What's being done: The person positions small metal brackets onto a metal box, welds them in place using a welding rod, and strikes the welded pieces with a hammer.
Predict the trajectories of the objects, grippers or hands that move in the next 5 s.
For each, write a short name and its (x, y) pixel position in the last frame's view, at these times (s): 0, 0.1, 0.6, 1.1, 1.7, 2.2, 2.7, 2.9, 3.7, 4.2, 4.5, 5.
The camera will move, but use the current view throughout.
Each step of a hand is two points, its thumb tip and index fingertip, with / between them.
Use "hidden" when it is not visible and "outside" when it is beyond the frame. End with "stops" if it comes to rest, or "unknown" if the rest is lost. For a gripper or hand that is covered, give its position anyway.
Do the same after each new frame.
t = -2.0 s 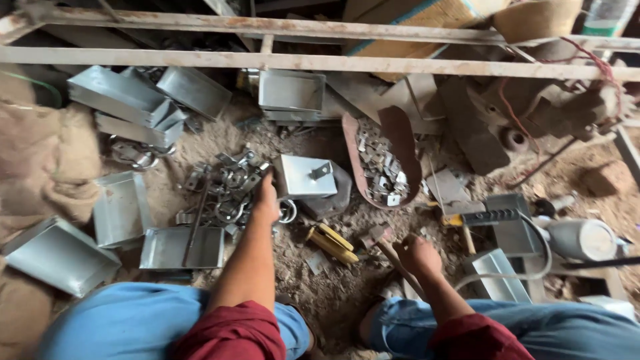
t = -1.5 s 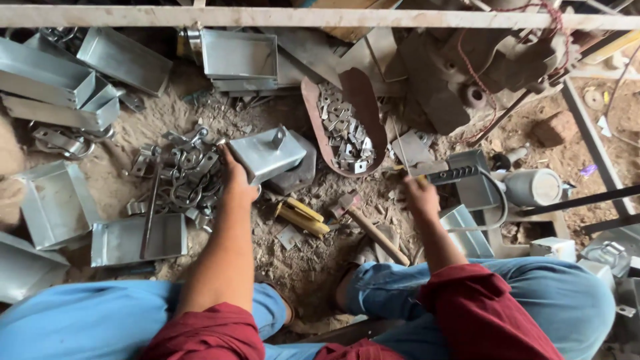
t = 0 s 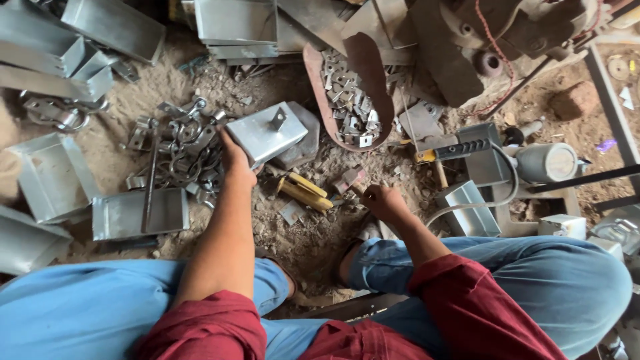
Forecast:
galvanized metal box with bracket: (266, 133) (267, 134) (279, 127) (278, 131) (304, 134) (288, 132) (278, 124) (272, 127) (285, 138) (288, 131) (292, 124) (303, 136)
small metal-handled hammer: (151, 180) (151, 180) (151, 180) (151, 180) (151, 180) (132, 143) (246, 109) (326, 132) (334, 126) (332, 138) (367, 109) (337, 140)
left hand: (215, 128)/(238, 137) (217, 127)/(242, 136) (230, 119)/(247, 133) (233, 131)/(251, 143) (259, 148)/(280, 162) (250, 153)/(274, 164) (231, 118)/(255, 126) (225, 112)/(250, 118) (233, 126)/(251, 140) (244, 106)/(255, 125) (319, 138)/(297, 129) (306, 166)/(300, 168)
right hand: (363, 198)/(367, 195) (361, 197)/(365, 196) (322, 291)/(318, 288) (318, 282)/(313, 271) (155, 216)/(158, 204) (135, 180)/(145, 177) (291, 162)/(284, 150) (344, 153)/(336, 169) (347, 153)/(342, 172) (341, 157)/(337, 177) (369, 132)/(362, 156) (344, 158)/(339, 177)

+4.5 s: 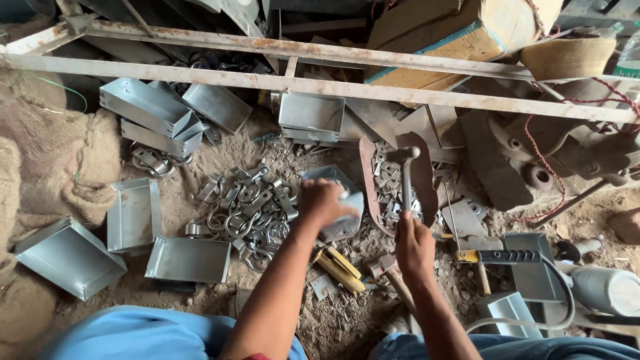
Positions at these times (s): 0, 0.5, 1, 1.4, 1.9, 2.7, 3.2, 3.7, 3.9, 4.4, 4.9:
galvanized metal box with bracket: (335, 195) (343, 207) (342, 207) (342, 205) (341, 207) (342, 206) (338, 205) (337, 205) (337, 206) (326, 183) (314, 191)
small metal-handled hammer: (407, 195) (375, 217) (365, 220) (354, 224) (378, 216) (369, 234) (376, 228) (393, 230) (391, 229) (399, 221) (382, 224)
left hand: (358, 211)/(339, 200) (341, 235)/(335, 236) (334, 232)/(335, 239) (338, 233)/(336, 231) (356, 245)/(339, 234) (349, 240)/(334, 235) (355, 242)/(333, 235) (350, 240)/(333, 225) (350, 239)/(336, 227) (311, 162)/(314, 189) (284, 173)/(293, 188)
right hand: (407, 215)/(397, 235) (379, 235)/(372, 252) (371, 235)/(369, 255) (363, 236)/(363, 257) (383, 230)/(377, 251) (368, 236)/(365, 253) (378, 235)/(370, 252) (395, 237)/(384, 254) (393, 237)/(382, 256) (399, 233)/(390, 249) (379, 233)/(371, 249)

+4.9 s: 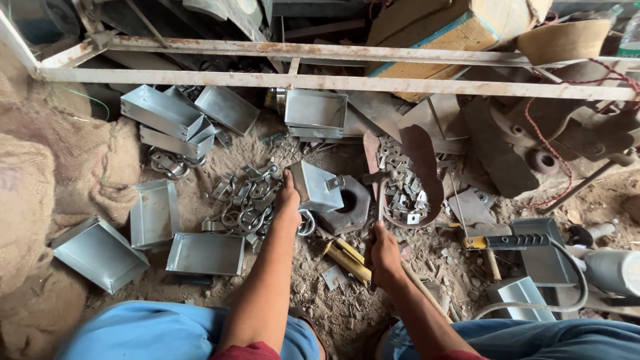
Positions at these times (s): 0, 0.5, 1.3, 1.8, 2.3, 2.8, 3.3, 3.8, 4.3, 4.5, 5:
small metal-handled hammer: (380, 213) (367, 211) (368, 214) (352, 267) (336, 315) stops
yellow and black welding electrode holder with rod: (506, 242) (506, 242) (506, 242) (506, 242) (506, 242) (492, 240) (512, 225) (377, 223) (366, 224) (373, 223) (377, 222)
left hand: (284, 171)/(294, 186) (287, 175)/(295, 190) (290, 176)/(301, 192) (293, 166)/(295, 181) (288, 162)/(293, 179) (293, 164)/(296, 183) (296, 163)/(298, 187) (302, 160)/(308, 186) stops
right hand: (380, 223)/(373, 240) (372, 223)/(368, 241) (372, 225)/(367, 244) (348, 291)/(357, 299) (403, 244)/(406, 248) (489, 240)/(488, 235) (517, 229)/(505, 226) (395, 247)/(409, 234) (388, 249)/(406, 234) (390, 248)/(407, 236) (392, 256)/(405, 234)

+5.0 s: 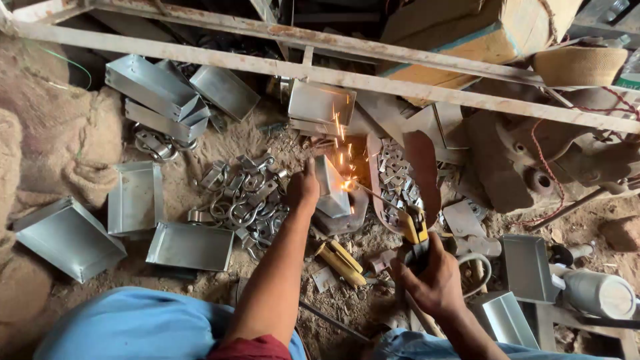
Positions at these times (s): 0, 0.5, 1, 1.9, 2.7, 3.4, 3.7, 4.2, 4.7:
left hand: (310, 159)/(312, 185) (313, 161)/(308, 175) (310, 157)/(309, 178) (313, 163)/(308, 174) (311, 157)/(311, 179) (310, 157)/(307, 180) (310, 156)/(306, 179) (313, 166)/(307, 171) (309, 157)/(306, 178)
right hand: (398, 268)/(413, 247) (397, 266)/(412, 242) (394, 260)/(405, 245) (394, 263)/(411, 244) (394, 265)/(409, 252) (397, 265)/(414, 246) (393, 263)/(411, 242) (393, 265)/(409, 250) (404, 255)/(416, 234)

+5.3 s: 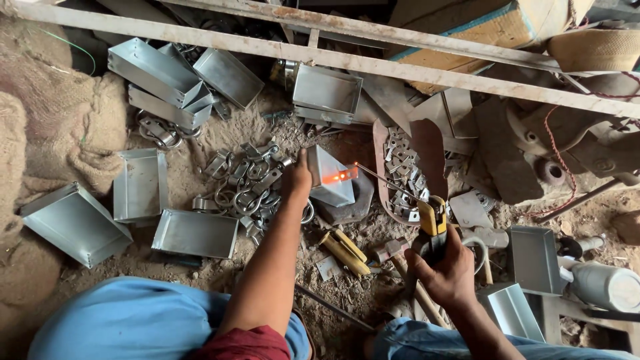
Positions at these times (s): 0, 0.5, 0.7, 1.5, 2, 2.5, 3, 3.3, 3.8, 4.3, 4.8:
galvanized metal box with bracket: (329, 177) (329, 190) (325, 191) (330, 188) (329, 190) (328, 191) (330, 191) (329, 174) (336, 187) stops
yellow and black welding electrode holder with rod: (433, 235) (423, 245) (413, 245) (412, 243) (416, 244) (412, 243) (433, 242) (453, 235) (427, 239) (419, 238) (417, 239)
left hand: (302, 148)/(306, 173) (289, 178)/(298, 185) (287, 179)/(297, 186) (291, 166)/(301, 172) (289, 180)/(296, 186) (289, 174)/(299, 180) (287, 170)/(301, 177) (298, 158)/(310, 168) (311, 175)/(311, 186) (309, 175)/(309, 194) (312, 176)/(309, 187)
right hand: (408, 253)/(425, 237) (403, 259)/(416, 236) (393, 261)/(410, 246) (392, 261)/(405, 229) (398, 261)/(412, 236) (389, 260)/(406, 247) (406, 254)/(426, 226) (425, 250)/(438, 230) (402, 255)/(420, 235) (397, 255)/(416, 244) (400, 262)/(410, 245)

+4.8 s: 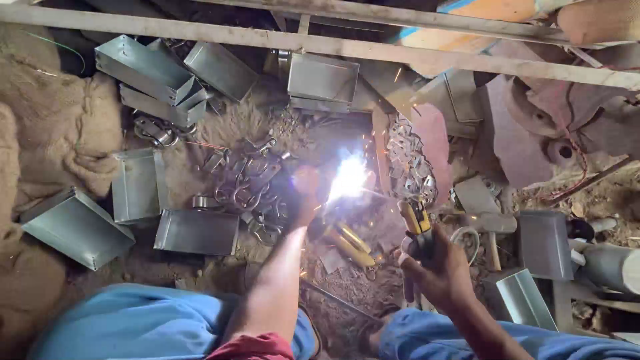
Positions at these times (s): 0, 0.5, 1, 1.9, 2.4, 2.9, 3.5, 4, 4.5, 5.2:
galvanized metal box with bracket: (337, 183) (338, 182) (337, 182) (338, 179) (331, 186) (330, 193) (331, 206) stops
yellow and black welding electrode holder with rod: (420, 234) (424, 233) (419, 233) (463, 220) (459, 229) (447, 231) (444, 245) (428, 252) (426, 253) (432, 249)
left hand: (313, 173)/(310, 185) (313, 172)/(311, 187) (314, 170)/(313, 183) (318, 174)/(312, 168) (295, 175)/(306, 180) (305, 182)/(295, 194) (304, 218)/(307, 218) (299, 215)/(312, 224) (299, 216)/(312, 230) (299, 213)/(310, 218)
right hand: (403, 259)/(413, 240) (403, 255)/(423, 225) (402, 256)/(414, 235) (436, 236)/(446, 218) (442, 244)/(454, 219) (422, 245)/(436, 230) (424, 263)/(433, 237) (413, 272)/(422, 251) (406, 271)/(413, 256) (416, 269)/(418, 244)

